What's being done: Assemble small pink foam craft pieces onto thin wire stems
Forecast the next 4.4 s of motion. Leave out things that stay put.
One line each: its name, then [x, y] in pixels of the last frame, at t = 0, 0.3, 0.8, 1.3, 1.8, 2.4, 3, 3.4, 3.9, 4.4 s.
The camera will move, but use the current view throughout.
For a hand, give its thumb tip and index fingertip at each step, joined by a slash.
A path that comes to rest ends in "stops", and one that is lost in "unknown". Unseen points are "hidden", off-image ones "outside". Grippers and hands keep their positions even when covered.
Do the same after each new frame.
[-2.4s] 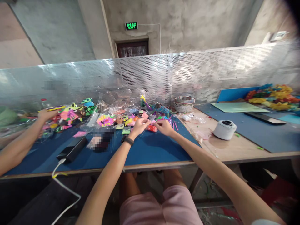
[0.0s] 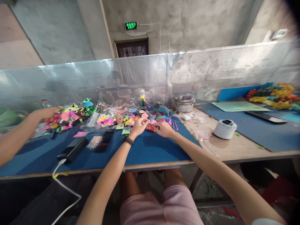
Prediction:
right hand: [153, 127]/[155, 131] [152, 130]/[153, 129] [154, 126]/[153, 125] [154, 127]/[153, 126] [154, 128]/[152, 125] [154, 127]/[151, 124] [154, 125]/[151, 124] [154, 125]/[152, 125] [153, 125]/[152, 125] [154, 122]/[153, 121]

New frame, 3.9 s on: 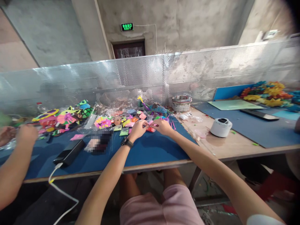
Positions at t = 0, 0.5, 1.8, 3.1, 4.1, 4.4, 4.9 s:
left hand: [151, 126]/[149, 125] [151, 123]/[149, 123] [146, 118]/[147, 120] [147, 119]/[147, 123] [151, 125]/[150, 128] [151, 125]/[150, 126] [149, 124]/[149, 127]
right hand: [151, 126]/[150, 125] [152, 122]/[150, 122] [155, 121]/[152, 119] [152, 121]/[151, 122] [151, 124]/[154, 130] stops

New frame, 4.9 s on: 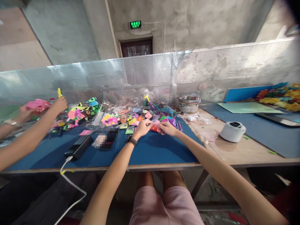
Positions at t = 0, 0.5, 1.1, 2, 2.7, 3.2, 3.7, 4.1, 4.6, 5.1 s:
left hand: [155, 124]/[155, 127] [154, 125]/[155, 127] [154, 128]/[154, 131] [154, 127]/[154, 128] [159, 127]/[155, 129] [158, 129]/[155, 130] stops
right hand: [157, 124]/[159, 131] [156, 127]/[156, 130] [157, 131]/[154, 129] [155, 127]/[155, 128] [158, 121]/[157, 124] [158, 129]/[155, 126] [158, 130]/[155, 127] [157, 130]/[154, 128] [157, 129]/[155, 127] [156, 127]/[155, 127]

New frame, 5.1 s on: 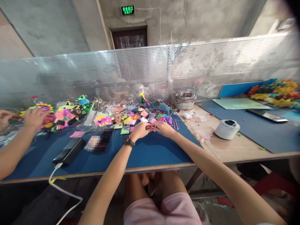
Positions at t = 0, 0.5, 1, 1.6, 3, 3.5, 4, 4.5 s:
left hand: [153, 129]/[151, 130] [151, 127]/[150, 129] [153, 126]/[152, 127] [152, 130]/[148, 132] [152, 133]/[147, 135] [155, 131]/[146, 133] [153, 128]/[148, 131] [153, 127]/[151, 127]

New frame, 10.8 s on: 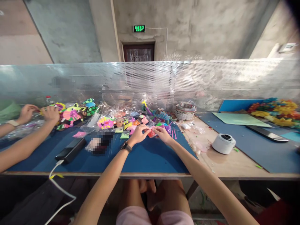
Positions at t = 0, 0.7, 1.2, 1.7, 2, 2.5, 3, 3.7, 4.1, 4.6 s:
left hand: [151, 130]/[151, 132] [153, 133]/[151, 135] [152, 134]/[151, 136] [151, 134]/[150, 137] [152, 133]/[150, 136] [151, 132]/[151, 131] [150, 130]/[150, 130] [149, 130]/[148, 133] [150, 131]/[149, 133] [149, 127]/[149, 125]

